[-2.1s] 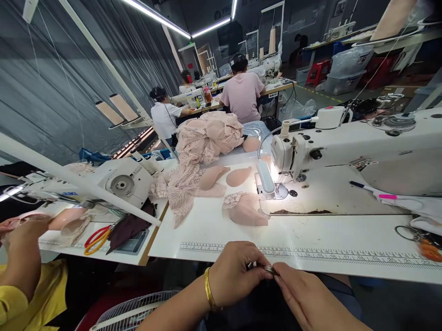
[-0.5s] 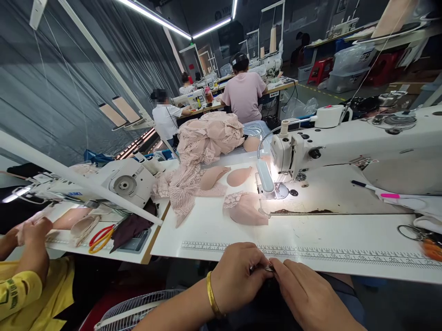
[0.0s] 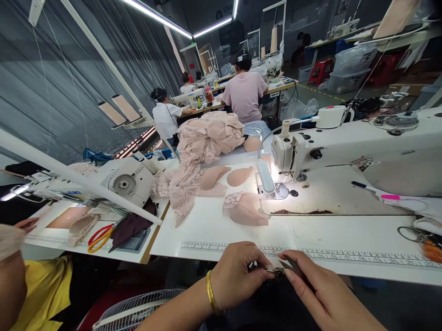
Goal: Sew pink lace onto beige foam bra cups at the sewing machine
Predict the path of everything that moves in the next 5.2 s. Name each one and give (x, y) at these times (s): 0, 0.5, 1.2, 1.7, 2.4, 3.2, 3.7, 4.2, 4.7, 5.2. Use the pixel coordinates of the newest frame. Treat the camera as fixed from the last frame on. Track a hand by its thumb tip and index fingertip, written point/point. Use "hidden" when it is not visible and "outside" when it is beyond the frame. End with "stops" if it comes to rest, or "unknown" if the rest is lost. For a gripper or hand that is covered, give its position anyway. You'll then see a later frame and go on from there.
black thread snips: (293, 268) (283, 271) (279, 271) (280, 274) (293, 276) (279, 274) (278, 273) (280, 273) (290, 276) (280, 272)
left hand: (272, 277)/(272, 272) (265, 267)/(270, 269) (276, 278)/(268, 274) (274, 280)/(273, 277) (274, 274)/(273, 272) (281, 283)/(270, 277) (275, 279)/(273, 276) (278, 281)/(275, 279) (275, 275)/(276, 274) (277, 276)/(271, 273)
right hand: (290, 273)/(278, 262) (291, 274)/(286, 284) (281, 277)/(271, 262) (285, 280)/(274, 281) (296, 278)/(284, 272) (282, 282)/(274, 267) (284, 281)/(274, 283) (285, 279)/(280, 288) (291, 280)/(283, 285) (285, 278)/(276, 272)

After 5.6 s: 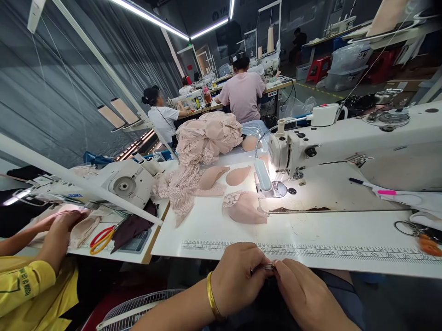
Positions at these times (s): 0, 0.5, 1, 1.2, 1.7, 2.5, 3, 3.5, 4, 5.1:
small metal bobbin: (269, 268) (271, 270) (269, 257) (269, 253) (272, 261) (270, 262) (272, 264) stops
black thread snips: (274, 268) (278, 274) (292, 261) (287, 262) (285, 264) (278, 266) (280, 263) (283, 265) (277, 270) (279, 264)
left hand: (268, 272)/(270, 276) (277, 278)/(273, 276) (275, 265)/(268, 261) (272, 260)/(269, 255) (266, 256)/(273, 257) (281, 273)/(265, 265) (277, 273)/(273, 269) (272, 267)/(274, 268) (280, 278)/(268, 273) (265, 259)/(269, 265)
right hand: (281, 277)/(270, 268) (281, 280)/(276, 289) (294, 265)/(280, 251) (292, 271)/(276, 252) (290, 267)/(290, 277) (281, 269)/(274, 261) (288, 270)/(279, 269) (290, 272)/(290, 284) (282, 279)/(272, 270) (296, 272)/(292, 282)

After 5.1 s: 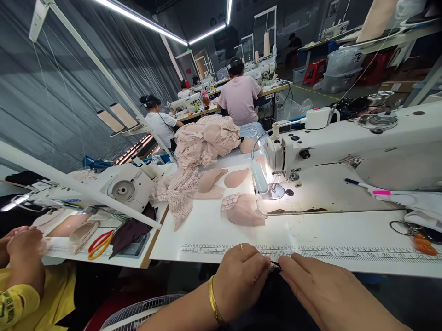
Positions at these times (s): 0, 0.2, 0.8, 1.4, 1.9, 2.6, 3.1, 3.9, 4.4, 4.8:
black thread snips: (277, 266) (275, 264) (289, 261) (285, 270) (276, 265) (292, 272) (287, 270) (296, 261) (290, 275) (282, 271)
left hand: (263, 262)/(267, 268) (265, 263)/(265, 267) (286, 286)/(272, 279) (267, 263)/(271, 266) (274, 269)/(265, 269) (272, 267)/(269, 266) (267, 263)/(274, 265) (283, 284)/(266, 276) (274, 271)/(268, 271) (271, 266)/(269, 270)
right hand: (294, 274)/(290, 284) (293, 279)/(277, 265) (285, 265)/(278, 253) (290, 270)/(290, 283) (285, 276)/(275, 263) (290, 274)/(283, 270) (290, 274)/(289, 282) (292, 263)/(289, 255) (289, 278)/(290, 288) (287, 277)/(288, 288)

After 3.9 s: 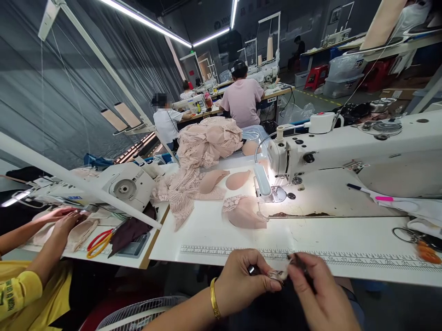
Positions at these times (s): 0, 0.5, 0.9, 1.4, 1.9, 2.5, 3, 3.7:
black thread snips: (298, 265) (293, 279) (284, 274) (277, 273) (295, 275) (285, 273) (288, 274) (295, 270)
left hand: (285, 288)/(268, 279) (276, 274)/(270, 274) (273, 269)/(271, 273) (280, 282)/(264, 274) (278, 278)/(269, 275) (270, 271)/(269, 274) (288, 293)/(268, 284) (284, 283)/(275, 279)
right hand: (295, 266)/(291, 258) (292, 281)/(293, 292) (289, 281)/(290, 292) (283, 283)/(275, 273) (292, 277)/(288, 276) (288, 279)/(285, 286) (289, 278)/(283, 266) (278, 267)/(288, 287)

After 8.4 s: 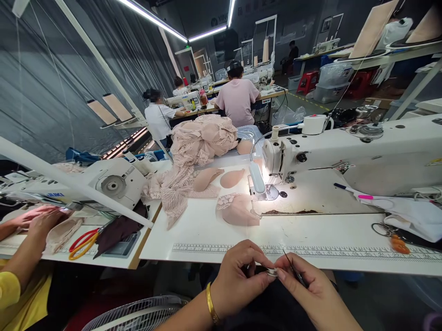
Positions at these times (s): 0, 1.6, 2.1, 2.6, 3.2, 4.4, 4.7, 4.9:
black thread snips: (296, 271) hidden (291, 287) (306, 281) (298, 280) (311, 249) (287, 284) (285, 285)
left hand: (275, 278)/(273, 271) (277, 280)/(271, 271) (276, 280)/(272, 271) (269, 276)/(269, 270) (272, 284)/(274, 280) (273, 284)/(271, 275) (265, 279)/(271, 277) (263, 278)/(271, 276)

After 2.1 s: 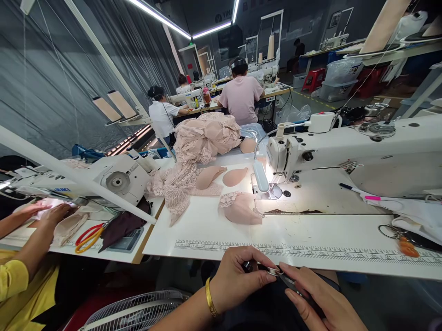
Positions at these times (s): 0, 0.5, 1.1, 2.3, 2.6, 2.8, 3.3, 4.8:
black thread snips: (294, 286) (310, 281) (302, 279) (316, 249) (290, 283) (288, 283) (287, 279) (290, 277)
left hand: (279, 279)/(274, 270) (272, 275)/(271, 268) (275, 283)/(277, 278) (275, 282)/(274, 274) (267, 278)/(273, 276) (265, 276)/(273, 275) (263, 273)/(273, 273) (264, 276)/(266, 274)
right hand: (292, 295)/(279, 265) (308, 290)/(293, 262) (307, 294)/(275, 272) (321, 279)/(304, 252) (299, 292)/(276, 259) (296, 290)/(273, 263) (293, 284)/(272, 264) (300, 294)/(270, 267)

